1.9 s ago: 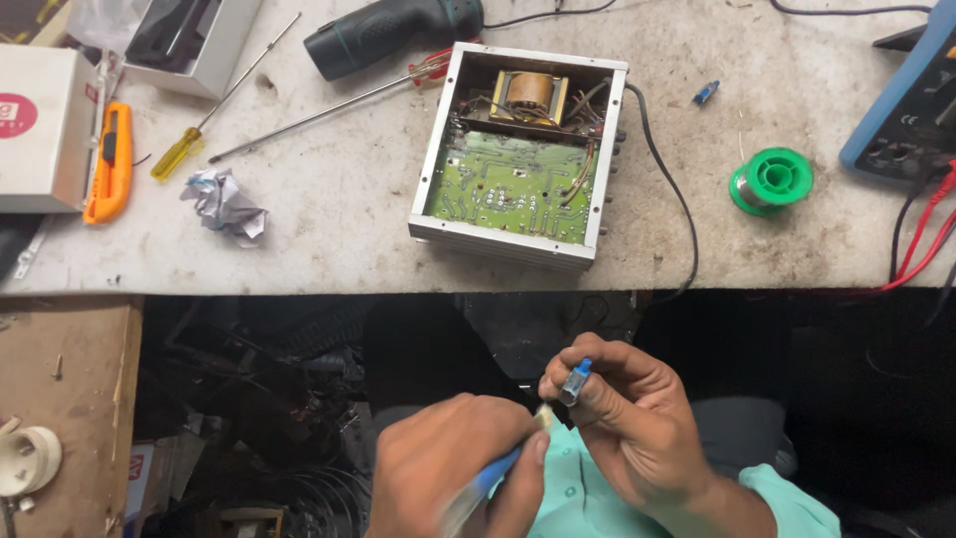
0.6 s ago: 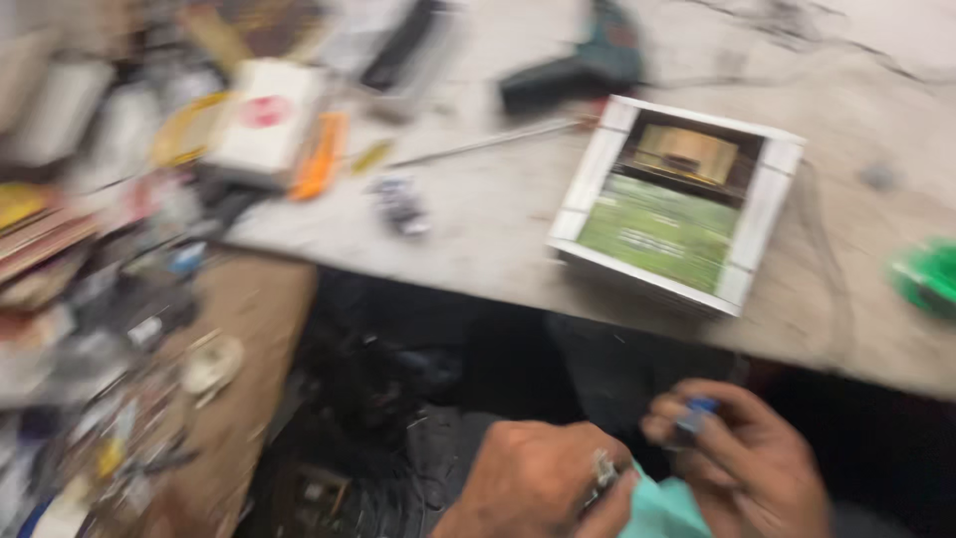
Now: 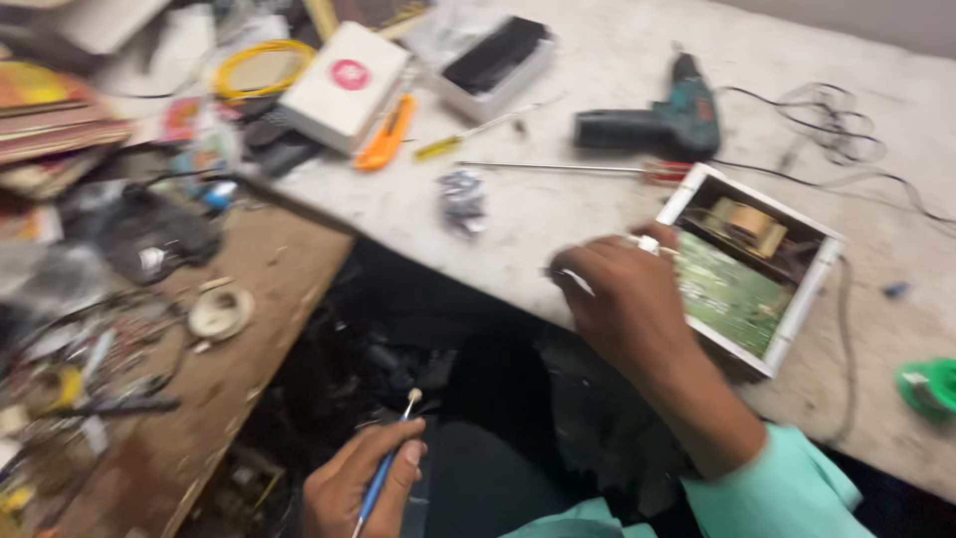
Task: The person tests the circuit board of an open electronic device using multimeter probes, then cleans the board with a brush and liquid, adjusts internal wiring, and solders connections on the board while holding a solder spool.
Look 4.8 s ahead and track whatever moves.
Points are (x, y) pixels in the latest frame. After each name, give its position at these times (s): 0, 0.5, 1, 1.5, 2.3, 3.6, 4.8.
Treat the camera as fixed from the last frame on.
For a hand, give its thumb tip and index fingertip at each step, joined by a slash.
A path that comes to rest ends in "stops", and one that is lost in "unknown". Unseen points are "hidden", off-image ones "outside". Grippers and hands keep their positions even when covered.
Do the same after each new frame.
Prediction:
blue-handled cleaning brush: (379, 475) (432, 415) (480, 437) (564, 475) (612, 482) (623, 428) (595, 394)
small blue push switch: (619, 365) (564, 273) stops
small blue push switch: (895, 290) (887, 291) (881, 291) (736, 433) (695, 455) (672, 469) (702, 486)
left hand: (417, 447)/(420, 422) (456, 438)/(461, 417) unknown
right hand: (570, 283)/(558, 280) (754, 265)/(772, 220) (839, 292)/(882, 276) (736, 462)/(730, 402) (703, 455)/(677, 440) (667, 487)/(672, 436) (696, 509)/(755, 506)

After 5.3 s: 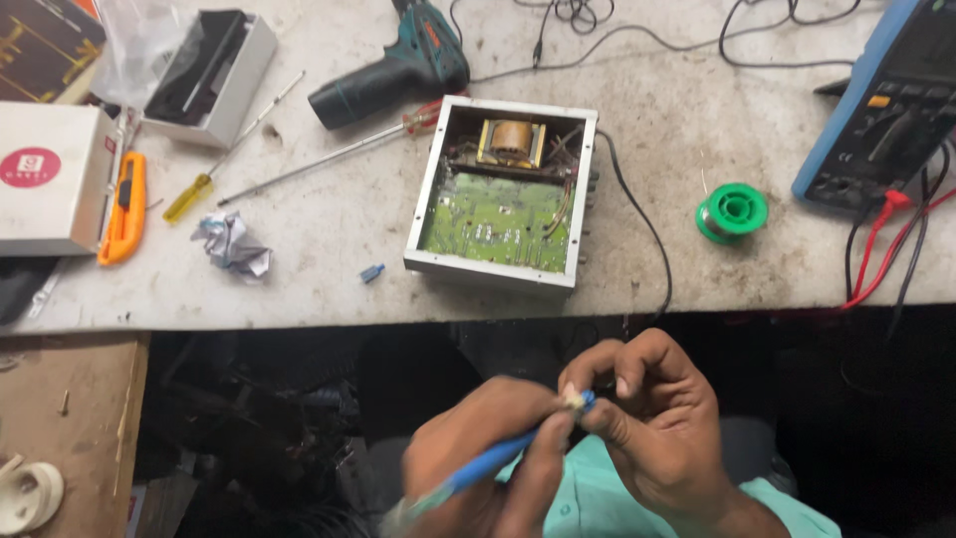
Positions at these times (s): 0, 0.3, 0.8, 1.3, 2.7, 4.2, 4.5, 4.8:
blue-handled cleaning brush: (487, 463) (488, 472) (508, 499) (543, 476) (539, 464) outside (354, 483) (377, 404)
small blue push switch: (584, 400) (589, 394) (593, 394) (580, 403) (607, 381) (347, 241) stops
clear spray bottle: hidden hidden hidden hidden hidden (350, 475) (495, 440) (507, 442)
left hand: (555, 424)/(548, 419) (567, 437)/(564, 421) (588, 444)/(579, 435) (581, 457)/(571, 446) (565, 444)/(557, 432) (361, 536)/(290, 438) (340, 469)/(374, 421) (406, 400)/(418, 382)
right hand: (597, 408)/(627, 388) (601, 401)/(618, 383) (602, 401)/(616, 390) (595, 404)/(594, 381) (611, 374)/(603, 347) (411, 489)/(305, 379) (486, 471)/(462, 359) (490, 460)/(472, 361)

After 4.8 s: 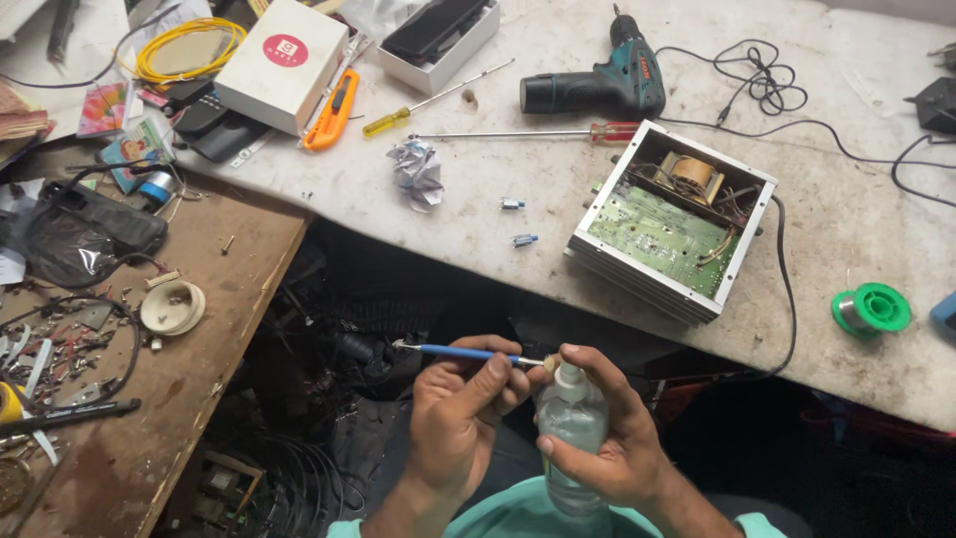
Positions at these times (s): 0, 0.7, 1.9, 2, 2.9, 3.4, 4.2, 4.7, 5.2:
blue-handled cleaning brush: (471, 354) (489, 357) (489, 386) (489, 385) (294, 419) (198, 533) (324, 437) (474, 438) (514, 445)
small blue push switch: (524, 239) (524, 239) (524, 239) (524, 239) (524, 239) (524, 239) (529, 245) (547, 360) (572, 400)
clear spray bottle: (572, 436) (577, 447) (589, 455) (589, 454) (489, 370) (206, 205) (171, 206) stops
left hand: (499, 361)/(512, 350) (515, 364)/(525, 352) (532, 392)/(541, 373) (527, 395)/(539, 374) (342, 391)/(347, 366) (219, 495)/(228, 471) (353, 413)/(364, 395) (524, 404)/(524, 386) (541, 412)/(544, 395)
right hand: (546, 448)/(567, 352) (554, 449)/(581, 365) (570, 455)/(593, 365) (570, 456)/(592, 366) (461, 415)/(497, 268) (143, 236)/(116, 87) (540, 254)/(532, 242) (561, 388)/(558, 353) (559, 421)/(559, 389)

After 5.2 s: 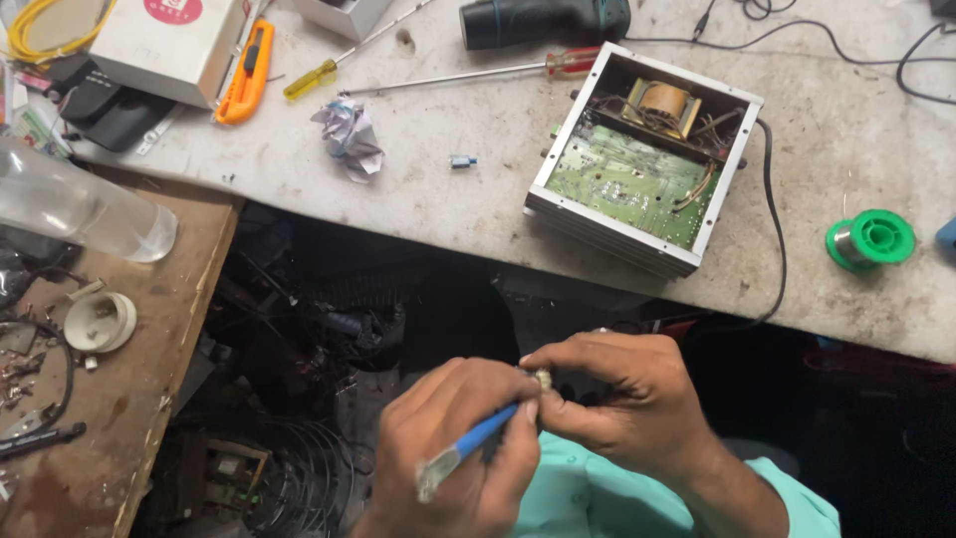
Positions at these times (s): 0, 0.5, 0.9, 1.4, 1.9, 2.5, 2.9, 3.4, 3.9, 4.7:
blue-handled cleaning brush: (481, 433) (441, 364) (480, 429) (503, 450) (493, 461) (477, 476) (521, 476) (478, 369) (475, 437) (413, 254)
small blue push switch: (541, 378) (553, 381) (575, 380) (568, 377) (583, 376) (580, 408) (574, 413) (566, 418) (578, 398) hidden
left hand: (508, 394)/(509, 377) (478, 371)/(481, 362) (523, 412)/(526, 388) (551, 417)/(552, 391) (542, 418)/(545, 393) (550, 425)/(551, 407) (570, 436)/(564, 420) (534, 383)/(527, 384) (544, 395)/(543, 391) (449, 249)/(430, 223)
right hand: (535, 394)/(533, 361) (550, 395)/(548, 365) (578, 390)/(559, 377) (575, 384)/(554, 373) (581, 393)/(572, 372) (572, 423)/(564, 397) (562, 425)/(549, 396) (562, 435)/(551, 408) (570, 416)/(560, 390) (505, 256)/(493, 211)

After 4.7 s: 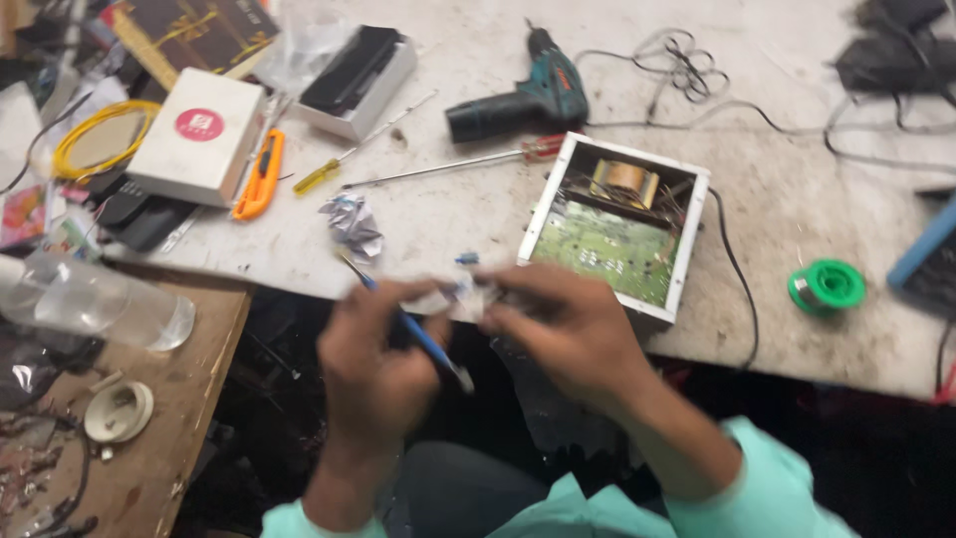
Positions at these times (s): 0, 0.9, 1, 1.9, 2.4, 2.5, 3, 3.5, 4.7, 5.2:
blue-handled cleaning brush: (412, 326) (514, 505) (493, 494) outside (523, 489) (518, 501) (535, 445) outside (516, 401) (509, 460)
small blue push switch: hidden (586, 438) (590, 448) (600, 454) (587, 465) (589, 468) (589, 505) hidden (588, 487) (599, 470)
left hand: (445, 319)/(427, 297) (564, 472)/(569, 454) (554, 462)/(558, 473) (605, 499)/(594, 483) (580, 477)/(564, 480) (585, 486)/(569, 486) (587, 483)/(578, 493) (629, 509)/(612, 475) (565, 436)/(557, 453) (572, 463)/(569, 461)
right hand: (498, 321)/(484, 281) (596, 442)/(582, 427) (602, 448)/(584, 433) (610, 474)/(596, 439) (594, 489)/(589, 451) (593, 493)/(588, 455) (593, 512)/(603, 388) (592, 494)/(625, 413) (605, 507)/(636, 467) (614, 486)/(642, 459)

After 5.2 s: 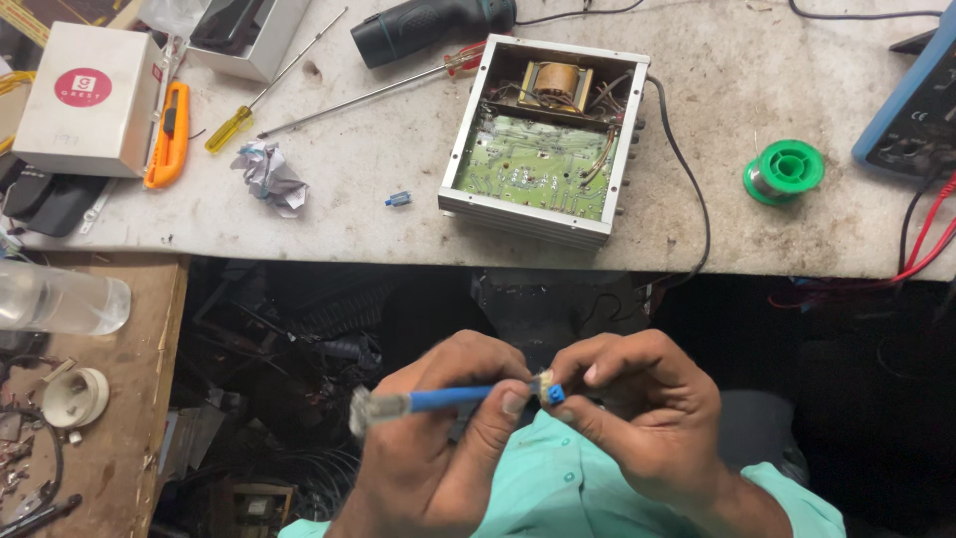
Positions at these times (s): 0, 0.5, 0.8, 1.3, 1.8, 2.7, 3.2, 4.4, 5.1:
blue-handled cleaning brush: (448, 398) (470, 441) (471, 457) (510, 461) (515, 466) outside hidden hidden hidden
small blue push switch: (554, 393) (578, 375) (575, 364) (582, 351) (581, 355) (601, 342) (516, 366) (483, 356) (554, 297)
open metal electronic device with circuit board: (544, 138) (544, 138) (544, 138) (544, 138) (544, 138) (544, 138) (544, 138) (587, 5) (583, 173)
left hand: (511, 392)/(511, 391) (540, 413)/(536, 401) (546, 402)/(539, 383) (569, 402)/(562, 383) (573, 405)/(567, 381) (32, 471)/outside (504, 381)/(510, 359) (471, 373)/(470, 345) (535, 317)/(538, 285)
right hand: (571, 406)/(595, 378) (586, 386)/(606, 357) (584, 375)/(582, 326) (598, 355)/(579, 334) (598, 356)/(577, 337) (625, 358)/(615, 332) (526, 384)/(542, 337) outside (711, 158)/(680, 132)

